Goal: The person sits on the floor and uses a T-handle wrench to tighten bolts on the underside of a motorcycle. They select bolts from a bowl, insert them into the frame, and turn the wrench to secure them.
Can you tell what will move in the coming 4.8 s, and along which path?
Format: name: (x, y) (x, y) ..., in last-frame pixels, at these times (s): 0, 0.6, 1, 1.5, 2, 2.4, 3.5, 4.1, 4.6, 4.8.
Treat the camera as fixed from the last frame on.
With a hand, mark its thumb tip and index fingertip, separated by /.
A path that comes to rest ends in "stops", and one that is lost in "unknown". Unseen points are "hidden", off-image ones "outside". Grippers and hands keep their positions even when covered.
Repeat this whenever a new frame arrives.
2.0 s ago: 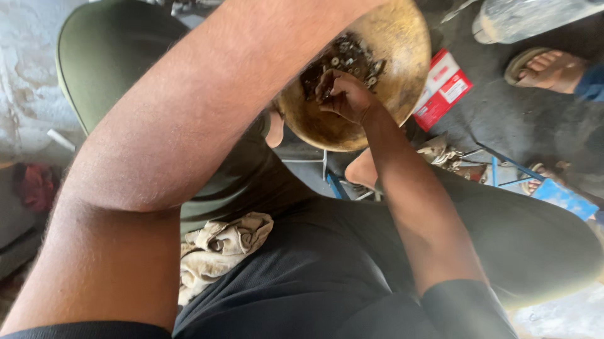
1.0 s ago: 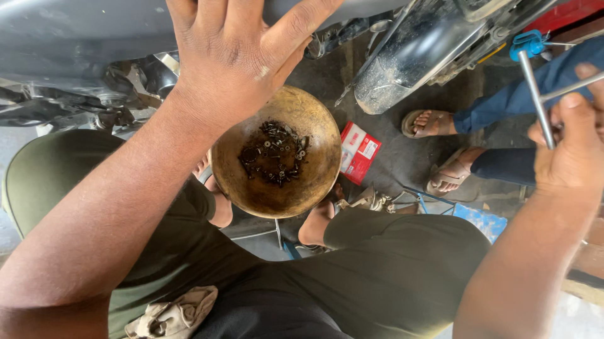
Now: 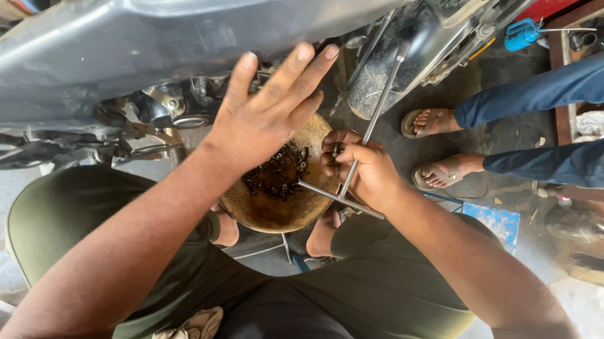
steel T-handle socket wrench: (372, 124) (392, 115) (375, 112) (358, 129) (352, 130) (350, 133) (310, 187) (297, 188) (304, 189) (308, 188)
small metal bolt: (337, 150) (348, 142) (335, 146) (316, 152) (325, 148) (305, 133) (251, 92) (250, 91) (256, 83) (254, 81)
left hand: (297, 97)/(294, 88) (306, 121)/(305, 112) (336, 178)/(332, 155) (316, 163)/(312, 149) (319, 142)/(316, 149) (320, 139)/(322, 154) (267, 91)/(269, 82) (266, 86)/(260, 83) (276, 93)/(283, 75) (278, 91)/(283, 74)
right hand: (341, 156)/(329, 143) (357, 141)/(342, 124) (351, 168)/(322, 129) (338, 162)/(314, 138) (332, 150)/(323, 142) (325, 153)/(323, 152) (312, 196)/(295, 206) (299, 199)/(284, 214) (308, 200)/(294, 218) (310, 200)/(298, 220)

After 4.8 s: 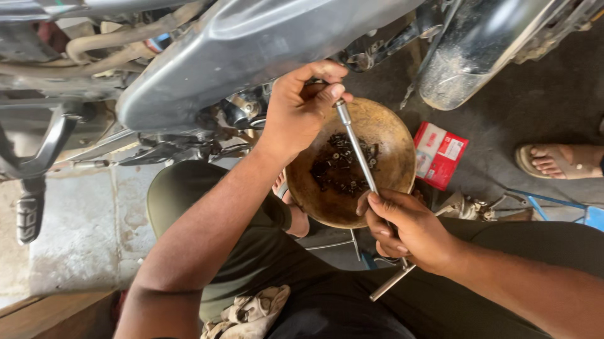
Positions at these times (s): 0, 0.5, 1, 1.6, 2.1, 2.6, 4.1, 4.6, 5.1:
steel T-handle socket wrench: (372, 183) (377, 180) (379, 177) (382, 153) (380, 161) (377, 162) (361, 158) (356, 161) (354, 158)
left hand: (341, 90)/(345, 73) (338, 93)/(331, 82) (342, 92)/(343, 78) (354, 91)/(360, 71) (351, 88)/(358, 82) (350, 86)/(358, 88) (333, 80)/(355, 95) (350, 98)/(353, 106) (337, 85)/(370, 83)
right hand: (375, 195)/(363, 214) (379, 194)/(367, 212) (378, 193)/(369, 210) (384, 169)/(368, 189) (380, 167)/(363, 191) (379, 167)/(361, 189) (358, 162)/(343, 183) (351, 172)/(333, 189) (362, 169)/(342, 151)

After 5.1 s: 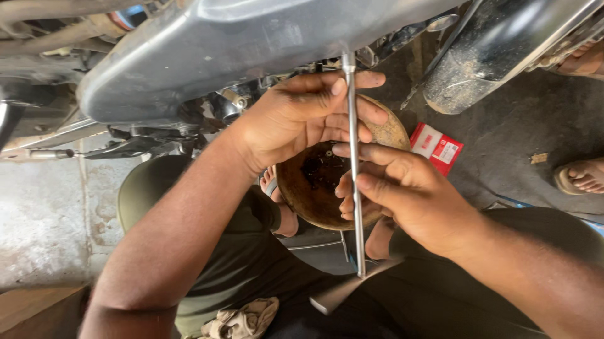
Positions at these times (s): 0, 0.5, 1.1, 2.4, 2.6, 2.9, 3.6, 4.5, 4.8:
steel T-handle socket wrench: (355, 165) (352, 163) (356, 163) (354, 166) (352, 164) (354, 167) (361, 158) (367, 149) (373, 149)
left hand: (343, 85)/(377, 83) (349, 78)/(366, 82) (351, 78)/(363, 81) (333, 49)/(357, 56) (332, 47)/(356, 55) (330, 46)/(354, 55) (373, 237)/(366, 239) (386, 236)/(407, 231) (393, 246)/(379, 234)
right hand: (362, 177)/(339, 154) (353, 173)/(333, 160) (354, 170)/(333, 164) (359, 170)/(332, 148) (350, 169)/(333, 145) (361, 160)/(336, 141) (364, 146)/(341, 132) (370, 122)/(345, 113) (373, 120)/(351, 109)

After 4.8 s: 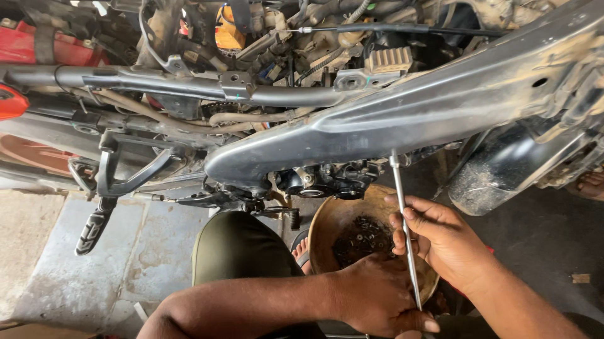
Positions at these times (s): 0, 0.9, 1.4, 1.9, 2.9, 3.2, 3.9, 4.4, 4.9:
steel T-handle socket wrench: (407, 237) (406, 246) (407, 248) (409, 250) (409, 246) (408, 244) (400, 244) (413, 296) (374, 322)
left hand: (424, 331)/(411, 321) (424, 338)/(411, 331) (422, 319)/(427, 334) (424, 294)/(421, 311) (430, 276)/(424, 298) (428, 275)/(418, 303) (417, 268)/(411, 292) (414, 307)/(414, 332) (380, 256)/(381, 256)
right hand: (408, 213)/(389, 202) (402, 207)/(380, 193) (413, 231)/(411, 200) (419, 333)/(413, 324) (410, 332)/(454, 307) (393, 332)/(406, 300) outside/(444, 304) outside outside

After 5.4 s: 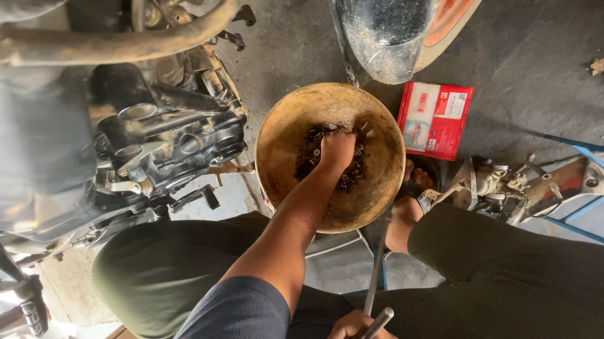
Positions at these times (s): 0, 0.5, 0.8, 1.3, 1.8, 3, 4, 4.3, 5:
steel T-handle socket wrench: (377, 268) (374, 265) (371, 288) (404, 223) (386, 196) (360, 195) (304, 198) (304, 203) (322, 173)
small metal bolt: hidden hidden (348, 137) (308, 94) (284, 87) (223, 40) hidden hidden hidden
left hand: (347, 144)/(346, 145) (360, 137)/(349, 153) (348, 132)/(342, 149) (292, 81)/(317, 106) (255, 82)/(298, 80) (216, 65)/(275, 40) (219, 88)/(284, 57) (262, 180)/(303, 178) (238, 162)/(331, 203)
right hand: (341, 330)/(337, 327) (361, 324)/(345, 320) (345, 324)/(344, 297) (402, 290)/(395, 280) (465, 255)/(473, 264) (422, 272)/(433, 224) (334, 289)/(343, 247) (396, 322)/(403, 271) (463, 297)/(492, 275)

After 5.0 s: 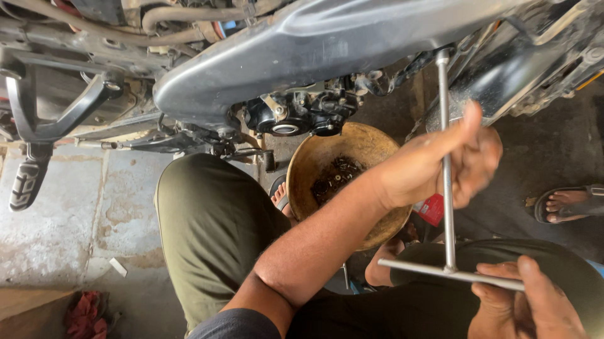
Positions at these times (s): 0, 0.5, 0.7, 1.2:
steel T-handle socket wrench: (446, 162) (453, 163) (453, 165) (470, 160)
left hand: (459, 117)/(474, 172) (481, 134)/(448, 183) (490, 128)/(451, 180) (514, 159)/(473, 207)
right hand: (492, 286)/(522, 267) (440, 286)/(496, 261) (441, 277)/(495, 246) (512, 252)/(467, 261)

